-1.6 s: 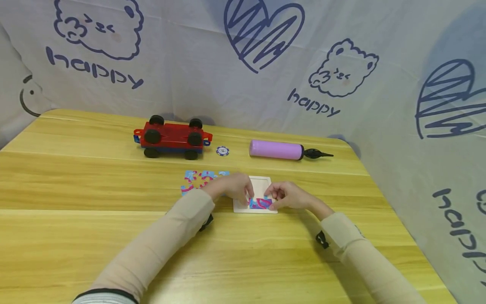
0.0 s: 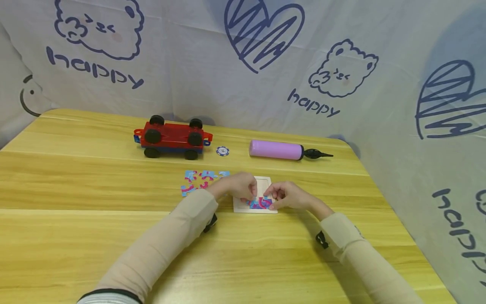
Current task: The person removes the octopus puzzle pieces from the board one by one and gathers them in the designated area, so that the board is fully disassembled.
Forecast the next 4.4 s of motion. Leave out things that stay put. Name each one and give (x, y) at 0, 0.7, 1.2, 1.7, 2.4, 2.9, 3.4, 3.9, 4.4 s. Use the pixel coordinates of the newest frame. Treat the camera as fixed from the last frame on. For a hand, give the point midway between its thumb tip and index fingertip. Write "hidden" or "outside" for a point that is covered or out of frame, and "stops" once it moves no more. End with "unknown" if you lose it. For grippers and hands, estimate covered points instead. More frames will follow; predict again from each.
blue and pink puzzle piece: (256, 203) (254, 203) (243, 200) (230, 198) (213, 202) (208, 207) stops
left hand: (250, 196) (249, 196) (238, 192) (228, 190) (211, 193) (206, 198) (205, 200) (213, 196) (227, 196)

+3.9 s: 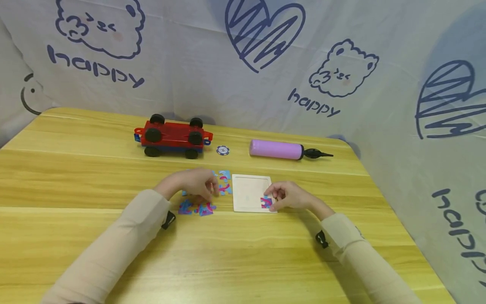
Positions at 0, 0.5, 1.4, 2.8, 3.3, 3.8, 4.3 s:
purple and blue corner puzzle piece: (267, 203) (267, 203) (267, 203) (266, 201) (265, 200) (262, 200) (246, 198)
left hand: (214, 195) (227, 195) (257, 194) (258, 194) (257, 192) (256, 190) (244, 186)

